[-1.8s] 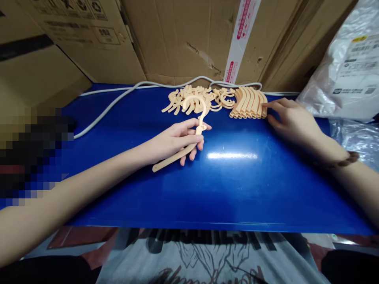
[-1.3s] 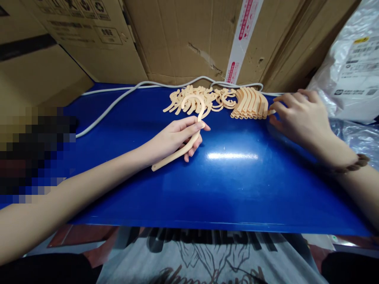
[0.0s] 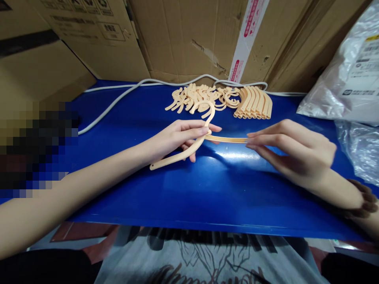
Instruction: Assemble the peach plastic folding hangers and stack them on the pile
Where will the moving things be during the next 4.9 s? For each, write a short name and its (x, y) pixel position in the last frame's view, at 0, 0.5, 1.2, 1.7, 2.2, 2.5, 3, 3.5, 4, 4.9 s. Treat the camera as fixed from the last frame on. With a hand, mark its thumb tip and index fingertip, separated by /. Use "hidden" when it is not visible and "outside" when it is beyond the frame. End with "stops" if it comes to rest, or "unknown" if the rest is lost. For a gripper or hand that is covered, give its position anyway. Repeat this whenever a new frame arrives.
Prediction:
peach folding hanger with hook: (201, 138) (202, 139) (203, 141) (205, 144) (205, 146) (206, 144) (205, 143) (207, 139) (209, 139) (206, 143)
peach curved hanger arm: (234, 140) (232, 144) (231, 146) (232, 146) (232, 151) (232, 153) (233, 157) (232, 156) (231, 156) (234, 131)
left hand: (211, 130)/(221, 131) (211, 132)/(222, 134) (213, 135)/(223, 137) (215, 141)/(225, 140) (215, 147)/(219, 146) (215, 144)/(221, 143) (214, 143)/(222, 143) (212, 138)/(222, 136) (214, 139)/(222, 140) (208, 148)/(204, 142)
right hand: (254, 147)/(245, 147) (242, 146)/(234, 141) (240, 149)/(233, 139) (242, 147)/(237, 140) (240, 153)/(234, 144) (239, 156)/(231, 147) (234, 162)/(231, 161) (232, 160)/(231, 164) (232, 160)/(232, 166) (249, 144)/(241, 135)

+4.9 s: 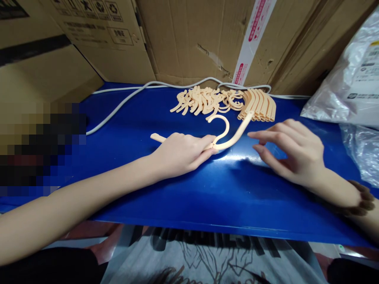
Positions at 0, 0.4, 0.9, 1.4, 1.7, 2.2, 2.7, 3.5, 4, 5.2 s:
peach folding hanger with hook: (210, 145) (215, 147) (219, 151) (225, 161) (251, 165) (250, 156) (250, 152) stops
peach curved hanger arm: (238, 133) (230, 126) (238, 127) (241, 133) (248, 126) (246, 121) (243, 122) (238, 131) stops
left hand: (212, 150)/(208, 144) (215, 154)/(214, 145) (221, 157)/(219, 146) (224, 166)/(215, 157) (219, 164)/(211, 160) (220, 160)/(212, 155) (213, 146)/(216, 142) (212, 149)/(211, 148) (212, 151)/(213, 148) (195, 120)/(201, 117)
right hand: (254, 147)/(246, 137) (243, 161)/(235, 144) (240, 163)/(228, 137) (238, 166)/(231, 149) (249, 145)/(254, 148) (252, 141)/(248, 137) (253, 139)/(245, 138) stops

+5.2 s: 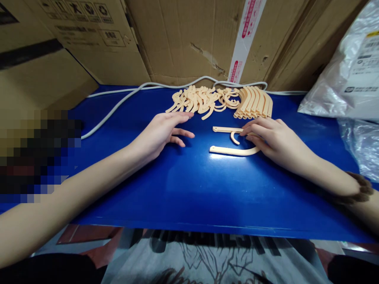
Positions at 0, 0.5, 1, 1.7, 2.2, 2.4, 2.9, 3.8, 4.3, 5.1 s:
peach folding hanger with hook: (245, 150) (245, 150) (245, 150) (245, 150) (246, 150) (246, 151) (245, 151) (245, 151) (241, 141) (243, 147)
peach curved hanger arm: (235, 130) (234, 130) (234, 130) (234, 130) (235, 130) (227, 129) (236, 131) (236, 131) (237, 130) (242, 135)
small peach hanger end clip: hidden hidden (198, 108) (226, 95) (222, 119) (239, 129) (238, 126) (225, 165) (203, 139) (203, 139)
left hand: (190, 119)/(196, 116) (191, 113)/(199, 113) (196, 114)/(202, 116) (206, 126)/(211, 122) (206, 139)/(216, 126) (212, 155)/(229, 143) (201, 139)/(219, 130) (223, 164)/(221, 158) (215, 141)/(192, 149) (213, 141)/(194, 148)
right hand: (249, 135)/(241, 137) (249, 136)/(241, 138) (249, 135)/(241, 138) (246, 134)/(243, 135) (244, 133)/(245, 119) (247, 131)/(247, 108) (249, 131)/(244, 125) (236, 164)/(228, 158) (234, 158)/(229, 149) (235, 163)/(233, 164)

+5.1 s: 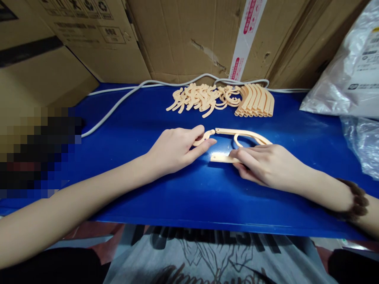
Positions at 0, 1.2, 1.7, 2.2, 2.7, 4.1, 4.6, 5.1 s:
peach folding hanger with hook: (244, 145) (246, 143) (249, 139) (249, 139) (247, 141) (245, 112) (241, 125) (239, 127)
peach curved hanger arm: (243, 133) (246, 126) (250, 124) (250, 122) (247, 126) (244, 103) (242, 115) (239, 116)
small peach hanger end clip: (204, 137) (212, 136) (217, 145) (216, 147) (213, 154) (214, 121) (214, 136) (214, 139)
left hand: (214, 139)/(195, 146) (215, 141)/(206, 142) (215, 147)/(210, 151) (214, 146)/(209, 151) (219, 161)/(202, 155) (218, 125)/(205, 120) (217, 139)/(208, 138) (217, 142)/(206, 140)
right hand: (236, 161)/(234, 162) (235, 161)/(227, 154) (235, 158)/(227, 147) (234, 158)/(225, 147) (233, 161)/(222, 150) (232, 127)/(230, 127) (226, 140)/(229, 139) (226, 144)/(225, 140)

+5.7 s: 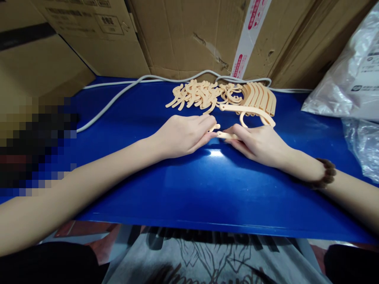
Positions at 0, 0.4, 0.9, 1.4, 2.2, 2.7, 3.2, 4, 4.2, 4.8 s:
peach folding hanger with hook: (246, 123) (246, 124) (247, 124) (246, 125) (241, 128) (238, 128) stops
peach curved hanger arm: (248, 109) (247, 110) (249, 107) (247, 109) (241, 117) (238, 120) (240, 117) (241, 115) (241, 114) (239, 108)
small peach hanger end clip: (214, 128) (214, 130) (214, 133) (213, 136) (215, 140) (216, 139) (211, 142) (209, 143) (208, 143) (208, 139)
left hand: (215, 131)/(208, 132) (215, 134)/(207, 134) (217, 138)/(208, 135) (216, 141)/(206, 136) (214, 138)/(201, 140) (216, 138)/(202, 140) (217, 141)/(203, 142) (215, 143)/(203, 143) (218, 145)/(202, 143) (215, 137)/(203, 136)
right hand: (228, 140)/(228, 137) (228, 139)/(222, 132) (227, 140)/(222, 132) (225, 143)/(222, 132) (225, 144)/(225, 142) (225, 145)/(225, 144) (225, 144)/(225, 141) (224, 144)/(227, 141) (224, 144)/(227, 141) (224, 141)/(228, 130)

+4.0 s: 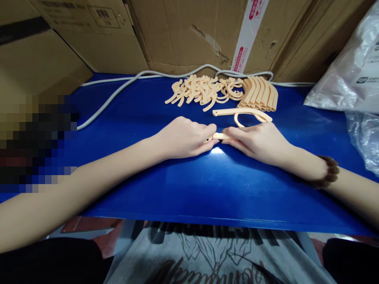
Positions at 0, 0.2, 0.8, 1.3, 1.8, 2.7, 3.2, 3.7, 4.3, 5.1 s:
peach folding hanger with hook: (241, 124) (241, 124) (239, 124) (236, 120) (235, 140) (236, 148) (234, 146) (234, 145) (238, 146) (235, 142)
peach curved hanger arm: (242, 110) (242, 109) (240, 103) (234, 104) (227, 119) (231, 107) (236, 106) (236, 105) (234, 106) (228, 113)
small peach hanger end clip: (209, 139) (209, 139) (209, 135) (208, 142) (207, 149) (198, 159) (201, 160) (201, 158) (206, 156) (211, 134)
left hand: (215, 139)/(203, 139) (219, 141)/(203, 139) (216, 132)/(203, 132) (214, 126)/(203, 125) (214, 152)/(199, 150) (212, 141)/(219, 142) (214, 140)/(214, 141) (214, 137)/(212, 140) (229, 177)/(214, 148) (211, 131)/(210, 128)
right hand: (225, 140)/(228, 137) (225, 139)/(228, 137) (225, 137)/(228, 126) (239, 115)/(235, 115) (232, 123)/(228, 126) (236, 121)/(229, 118) (237, 120)/(233, 121) (236, 120)/(233, 120) (238, 119)/(231, 119) (235, 124)/(228, 125)

